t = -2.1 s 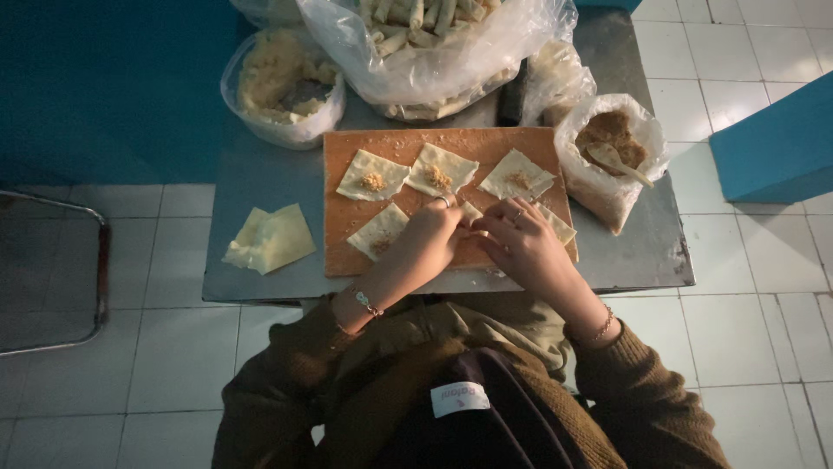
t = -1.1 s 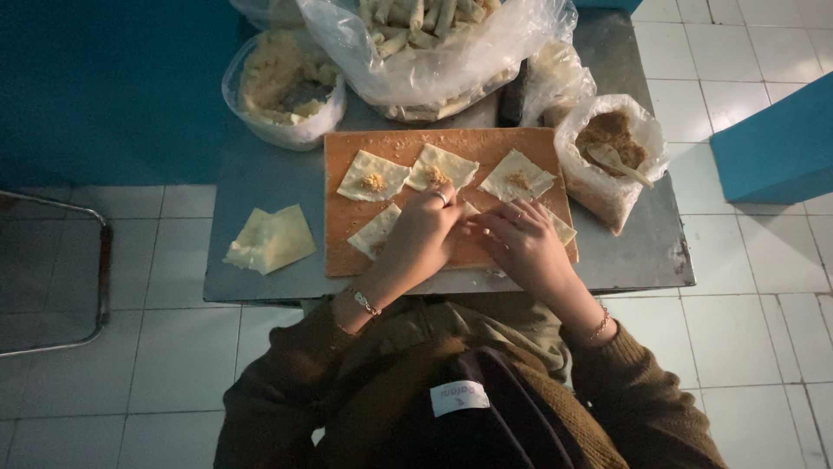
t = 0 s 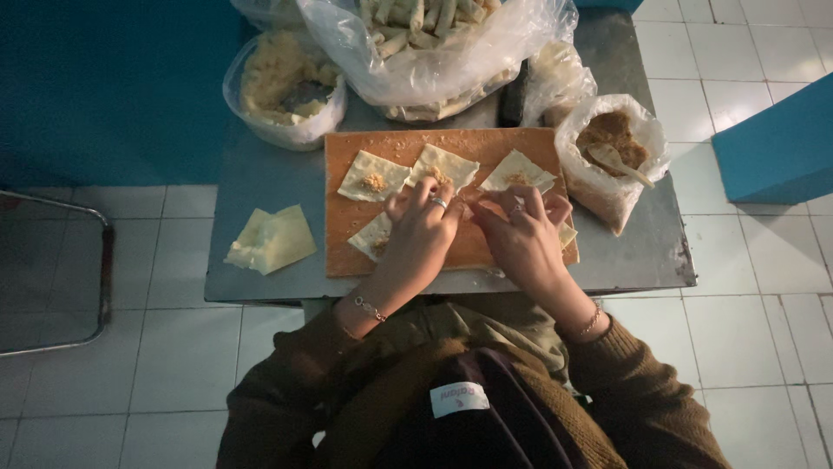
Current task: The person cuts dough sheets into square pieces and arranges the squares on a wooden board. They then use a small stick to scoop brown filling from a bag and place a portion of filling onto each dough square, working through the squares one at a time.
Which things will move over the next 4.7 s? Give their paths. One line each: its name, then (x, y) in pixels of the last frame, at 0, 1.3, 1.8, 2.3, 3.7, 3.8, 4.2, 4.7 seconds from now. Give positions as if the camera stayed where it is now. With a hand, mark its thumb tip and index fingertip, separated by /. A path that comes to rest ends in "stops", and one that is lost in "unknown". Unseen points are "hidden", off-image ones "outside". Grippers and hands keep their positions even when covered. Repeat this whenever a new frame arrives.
dough square with brown filling: (564, 233) (564, 233) (564, 233) (545, 233) (546, 223) stops
left hand: (452, 218)/(457, 203) (422, 230)/(420, 213) (493, 245)/(480, 239) (520, 249)/(514, 239) (543, 247)/(538, 232) (543, 246)/(542, 227) (531, 252)/(538, 233) (533, 245)/(533, 228)
right hand: (480, 221)/(470, 206) (556, 161)/(594, 164) (574, 158)/(581, 151) (569, 236)/(576, 230) (561, 238)/(586, 195) (561, 238)/(584, 194) (565, 242)/(575, 191) (560, 244)/(560, 218)

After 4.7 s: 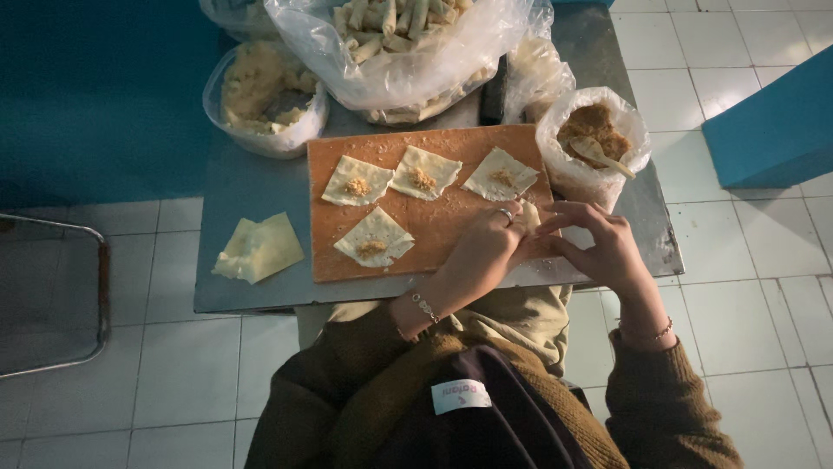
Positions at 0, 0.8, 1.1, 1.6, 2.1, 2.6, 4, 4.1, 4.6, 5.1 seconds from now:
dough square with brown filling: (527, 218) (528, 214) (530, 211) (526, 205) (524, 207) (523, 200) (526, 182) (490, 192) hidden hidden
left hand: (523, 241)/(522, 224) (514, 239)/(520, 226) (535, 232)/(522, 221) (505, 229)/(516, 214) (522, 224)/(511, 218) (502, 218)/(508, 195) (337, 241)/(331, 229) (343, 243)/(332, 229) (356, 246)/(344, 244) (359, 241)/(353, 240)
right hand: (550, 239)/(548, 213) (540, 228)/(538, 216) (545, 236)/(538, 214) (539, 229)/(533, 219) (531, 223)/(532, 211) (536, 217)/(527, 204) (536, 190)/(535, 172) (510, 203)/(503, 183) (450, 75)/(443, 71) (414, 253)/(426, 235)

